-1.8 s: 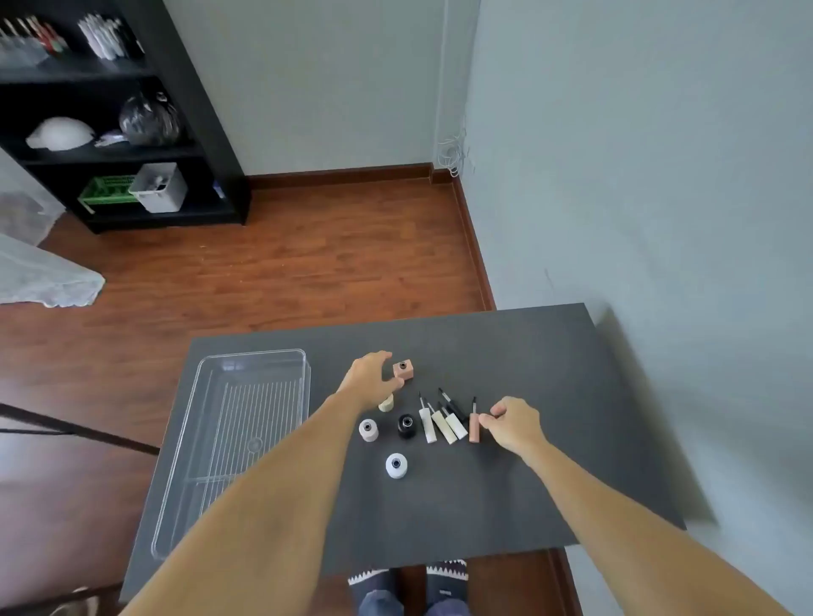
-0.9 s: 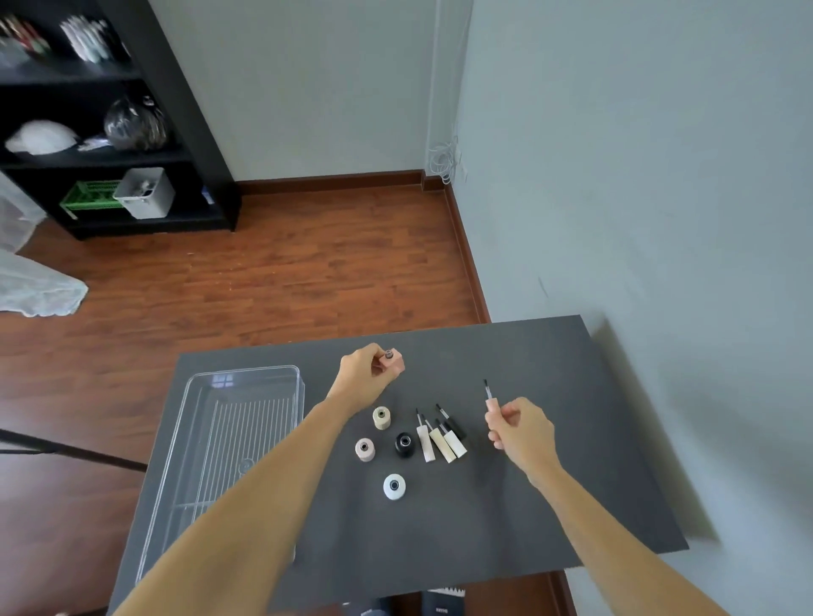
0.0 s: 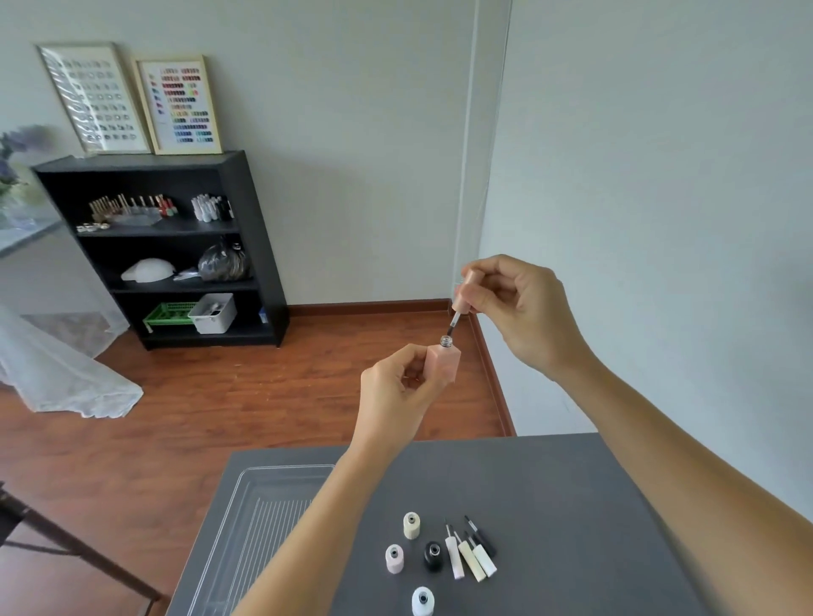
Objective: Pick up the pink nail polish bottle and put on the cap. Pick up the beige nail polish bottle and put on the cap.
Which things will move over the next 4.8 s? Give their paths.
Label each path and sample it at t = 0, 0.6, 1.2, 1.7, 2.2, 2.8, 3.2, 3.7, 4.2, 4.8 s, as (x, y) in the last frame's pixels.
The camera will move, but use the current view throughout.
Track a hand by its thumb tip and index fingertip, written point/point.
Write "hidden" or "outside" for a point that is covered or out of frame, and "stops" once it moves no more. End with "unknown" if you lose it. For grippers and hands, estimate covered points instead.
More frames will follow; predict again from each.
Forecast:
pink square nail polish bottle: (442, 363) (448, 338) (449, 324) (457, 319) (464, 319) (474, 327) (457, 320) (488, 437) (508, 505) (511, 510)
pink brush cap: (466, 293) (454, 305) (456, 285) (464, 281) (472, 282) (481, 291) (461, 286) (494, 410) (517, 492) (518, 496)
beige nail polish bottle: (412, 526) (412, 526) (412, 526) (412, 526) (412, 526) (412, 526) (412, 526) (412, 526) (412, 526) (405, 498)
left hand: (449, 366)/(446, 365) (456, 338)/(447, 348) (457, 322)/(443, 336) (466, 317)/(454, 331) (472, 320)/(462, 328) (479, 328)/(472, 328) (460, 316)/(449, 335) (436, 453)/(438, 430) (403, 531)/(416, 511) (409, 510)/(407, 505)
right hand: (463, 288)/(464, 286) (430, 299)/(456, 294) (436, 282)/(435, 252) (438, 273)/(448, 259) (458, 282)/(454, 260) (472, 292)/(460, 275) (455, 279)/(453, 271) (488, 415)/(491, 414) (519, 499)/(521, 498) (500, 525)/(493, 520)

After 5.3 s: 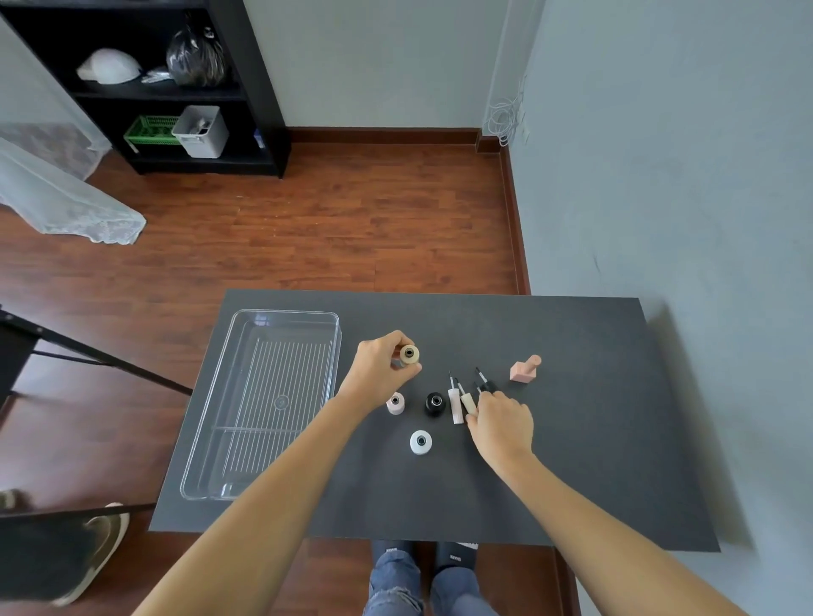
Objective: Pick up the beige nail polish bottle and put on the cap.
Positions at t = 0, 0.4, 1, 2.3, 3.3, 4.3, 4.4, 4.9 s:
beige nail polish bottle: (408, 356) (420, 312) (532, 35) outside outside outside outside outside
beige ribbed brush cap: (469, 404) (492, 361) outside outside outside outside outside outside
left hand: (412, 367)/(409, 359) (429, 328)/(426, 320) (566, 57)/(530, 64) outside outside outside/(574, 3) outside/(578, 10) outside/(581, 12)
right hand: (473, 411)/(481, 409) (497, 372)/(505, 382) outside outside outside outside outside outside

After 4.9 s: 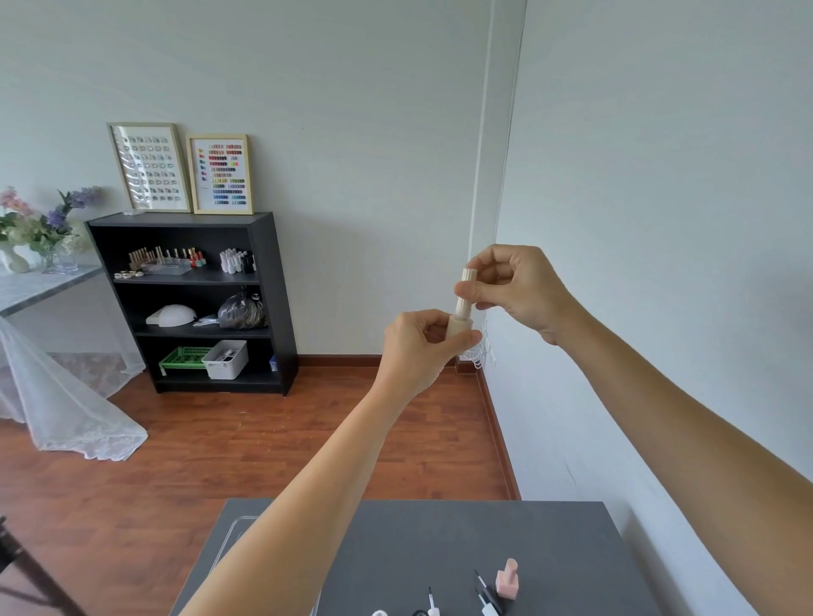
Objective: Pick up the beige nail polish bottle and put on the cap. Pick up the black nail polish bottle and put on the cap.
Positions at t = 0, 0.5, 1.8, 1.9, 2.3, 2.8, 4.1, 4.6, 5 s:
beige nail polish bottle: (459, 329) (456, 327) (460, 368) (457, 399) (500, 498) (512, 549) (517, 554) stops
beige ribbed brush cap: (465, 293) (462, 292) (465, 338) (462, 372) (507, 476) (519, 532) stops
black nail polish bottle: hidden outside outside outside outside (420, 614) (411, 570) (418, 447) (424, 360)
black brush cap: (492, 597) (492, 597) (492, 597) (492, 597) (492, 597) (492, 597) (480, 596) (484, 428) (467, 309)
left hand: (477, 332)/(464, 333) (475, 329)/(463, 331) (475, 369)/(467, 371) (473, 401)/(463, 396) (435, 570)/(429, 536) outside (416, 595)/(407, 581) (442, 464)/(435, 449) (450, 370)/(441, 359)
right hand: (455, 290)/(466, 279) (447, 291)/(461, 279) (458, 326)/(457, 323) (456, 360)/(455, 360) (509, 482)/(511, 480) (525, 548)/(522, 537) (482, 611)/(486, 615) (492, 425)/(489, 429) (470, 304)/(462, 299)

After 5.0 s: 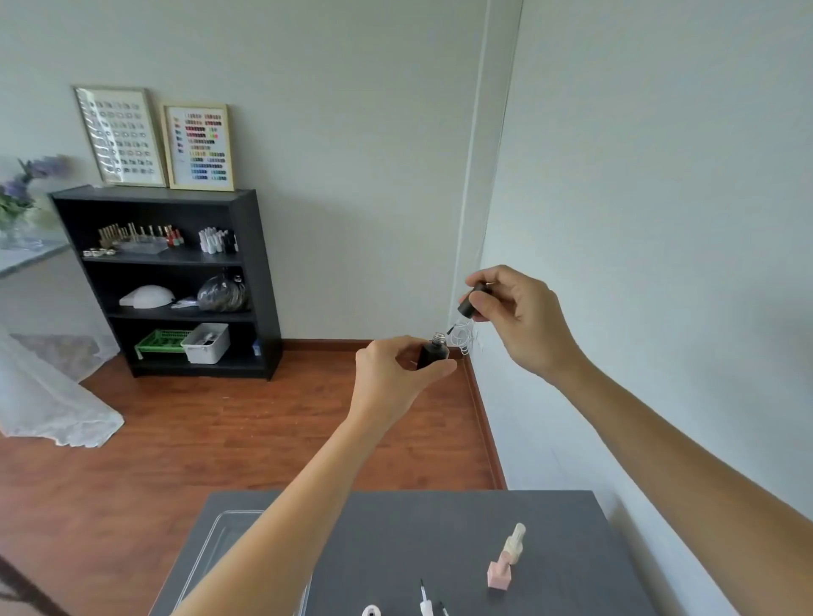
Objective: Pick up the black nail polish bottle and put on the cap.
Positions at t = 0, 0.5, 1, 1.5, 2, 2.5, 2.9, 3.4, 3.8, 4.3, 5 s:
black nail polish bottle: (432, 356) (438, 337) (446, 335) (455, 333) (457, 333) (459, 331) (459, 330) (463, 332) (466, 341) (444, 433) (457, 567)
black brush cap: (474, 300) (459, 288) (453, 306) (462, 299) (463, 300) (467, 299) (467, 299) (472, 302) (472, 312) (453, 409) (462, 548)
left hand: (453, 363)/(443, 352) (461, 345)/(450, 335) (471, 338)/(458, 328) (478, 337)/(461, 330) (479, 337)/(464, 330) (481, 337)/(467, 328) (481, 336)/(467, 327) (483, 340)/(474, 329) (485, 345)/(475, 341) (464, 443)/(452, 428) outside/(376, 600)
right hand: (477, 294)/(468, 289) (458, 284)/(449, 277) (442, 288)/(447, 285) (441, 299)/(453, 286) (444, 306)/(469, 291) (446, 305)/(467, 293) (456, 305)/(462, 291) (457, 306)/(459, 292) (464, 309)/(461, 301) (445, 405)/(445, 400) (463, 549)/(459, 543)

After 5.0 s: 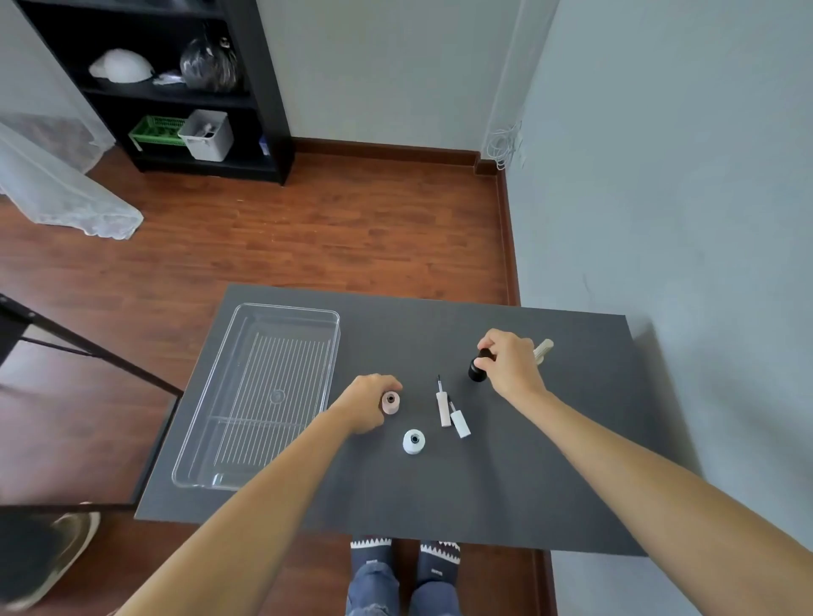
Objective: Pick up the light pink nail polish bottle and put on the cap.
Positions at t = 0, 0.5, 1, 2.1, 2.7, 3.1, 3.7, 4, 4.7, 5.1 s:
light pink nail polish bottle: (390, 403) (392, 400) (394, 383) (560, 41) outside outside outside outside outside outside
light pink ribbed brush cap: (443, 408) (443, 408) (441, 397) outside outside outside outside outside outside outside
left hand: (372, 412)/(396, 388) (391, 416)/(395, 403) (397, 396)/(390, 388) (549, 96)/(528, 106) (604, 31)/(570, 31) (615, 19)/(582, 28) (634, 18)/(602, 26) (638, 21)/(606, 30) (638, 30)/(606, 32) (650, 32)/(617, 34)
right hand: (486, 357)/(482, 351) (488, 360)/(485, 345) (429, 401)/(453, 395) outside outside outside outside outside outside outside

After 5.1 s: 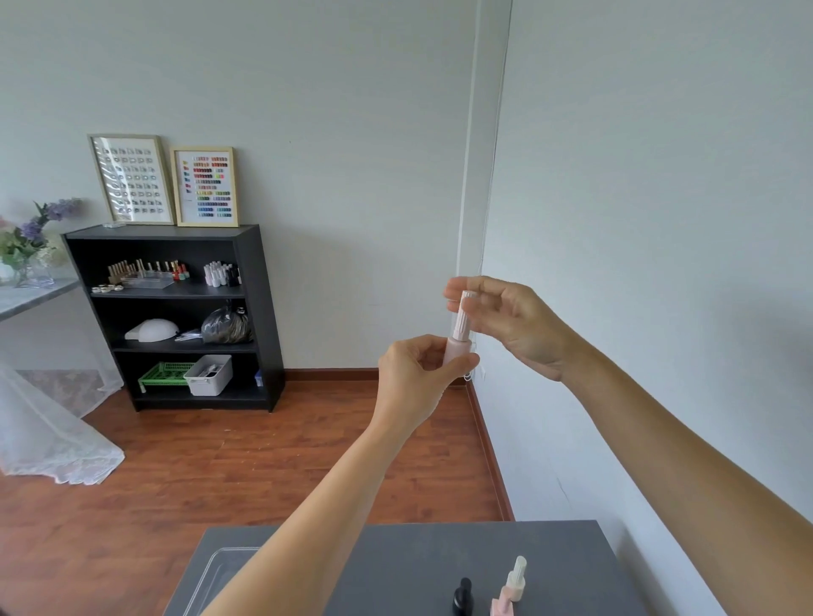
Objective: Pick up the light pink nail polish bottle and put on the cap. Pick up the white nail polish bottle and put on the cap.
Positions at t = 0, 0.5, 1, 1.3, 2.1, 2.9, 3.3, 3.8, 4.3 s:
light pink nail polish bottle: (457, 353) (464, 354) (458, 364) (451, 432) outside outside outside outside hidden
light pink ribbed brush cap: (464, 315) (470, 316) (462, 328) (458, 399) outside outside stops
white nail polish bottle: hidden hidden hidden outside outside outside outside (419, 485) (437, 356)
white brush cap: outside outside outside outside outside outside outside (468, 490) (480, 296)
left hand: (478, 353)/(465, 352) (478, 356)/(474, 353) (473, 364)/(465, 377) (467, 433)/(459, 423) outside outside outside (441, 492)/(431, 480) (458, 360)/(447, 353)
right hand: (458, 306)/(447, 292) (468, 303)/(451, 300) (453, 318)/(452, 314) (452, 390)/(452, 388) outside outside outside (485, 485)/(478, 507) (484, 287)/(475, 296)

